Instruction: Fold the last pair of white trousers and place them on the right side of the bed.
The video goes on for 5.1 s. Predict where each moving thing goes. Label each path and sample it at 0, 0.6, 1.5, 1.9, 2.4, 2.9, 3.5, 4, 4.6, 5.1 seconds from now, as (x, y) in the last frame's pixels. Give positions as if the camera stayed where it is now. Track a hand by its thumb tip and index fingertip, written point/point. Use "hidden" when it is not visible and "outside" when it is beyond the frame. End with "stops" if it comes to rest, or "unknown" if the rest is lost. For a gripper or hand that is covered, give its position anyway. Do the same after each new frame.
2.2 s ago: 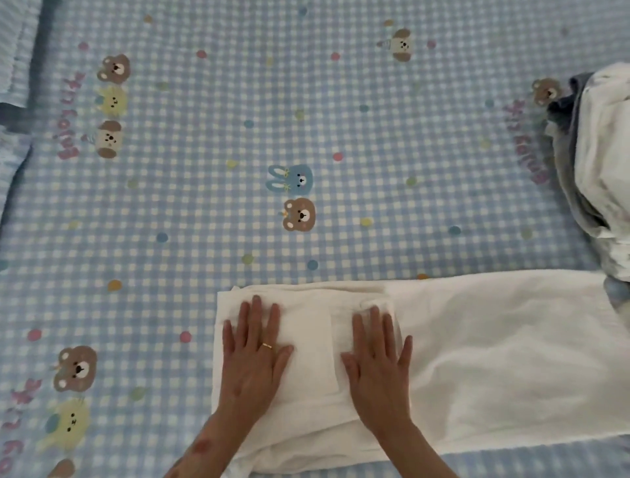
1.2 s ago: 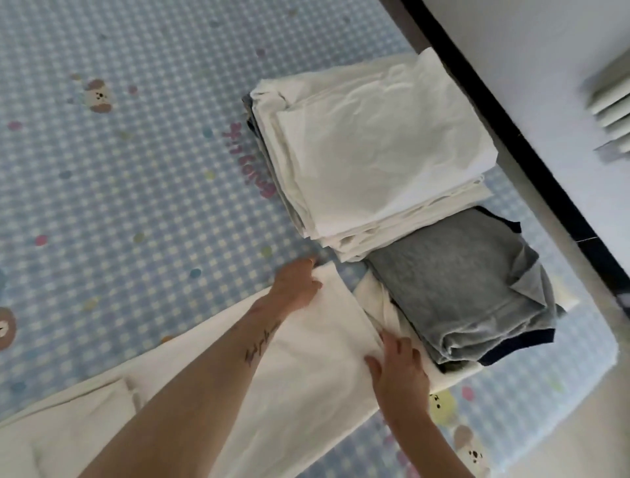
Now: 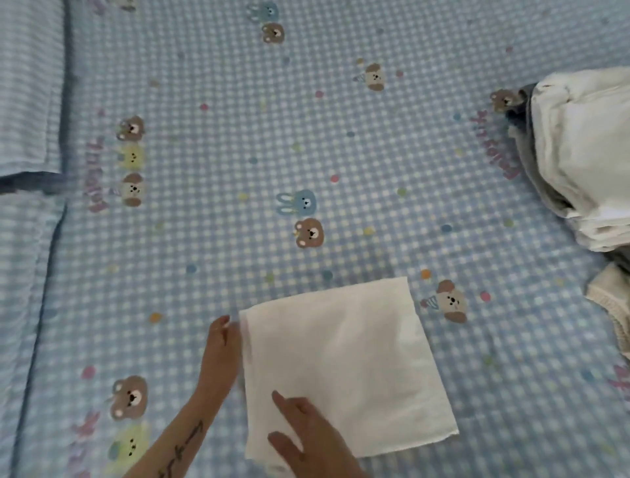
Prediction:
white trousers: (343, 373) (348, 367) outside outside outside stops
large stack of folded white clothes: (586, 153) (586, 153) (586, 153) (586, 153) (586, 153) (586, 153) (586, 153) (586, 153) (620, 160) (627, 144)
left hand: (235, 326)/(234, 319) (282, 386)/(251, 355) outside outside unknown
right hand: (272, 426)/(275, 379) (417, 327)/(426, 335) outside outside unknown

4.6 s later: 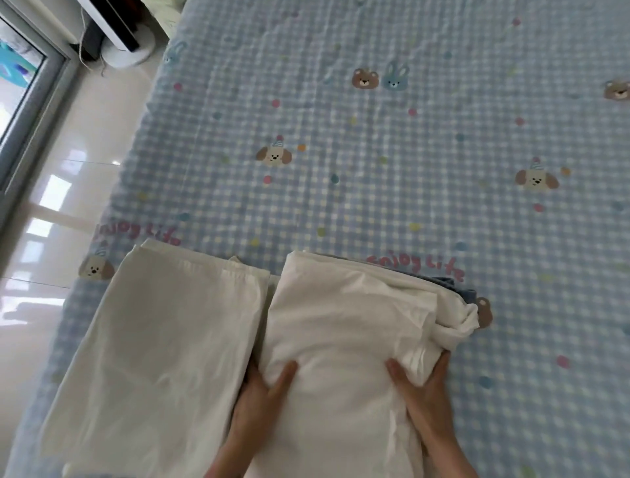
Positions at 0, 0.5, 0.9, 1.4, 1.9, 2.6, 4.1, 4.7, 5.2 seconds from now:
white trousers: (157, 365) (157, 365) (157, 365) (157, 365) hidden hidden (155, 375) (167, 380) outside
large stack of folded white clothes: (349, 370) (366, 380) (380, 391) (422, 401) outside outside hidden hidden outside
stack of folded gray and cream clothes: (162, 472) (162, 472) (162, 472) (162, 472) hidden hidden (181, 457) (195, 382) (491, 451)
left hand: (292, 362)/(248, 341) (315, 381)/(283, 357) (333, 390)/(296, 365) (377, 410)/(347, 377) outside outside (128, 366)/(76, 351) (129, 369)/(150, 355) outside/(448, 420)
right hand: (386, 358)/(443, 344) (408, 371)/(435, 347) (426, 382)/(449, 367) (501, 409)/(522, 389) outside outside (214, 372)/(244, 346) (210, 364)/(228, 346) outside/(609, 435)

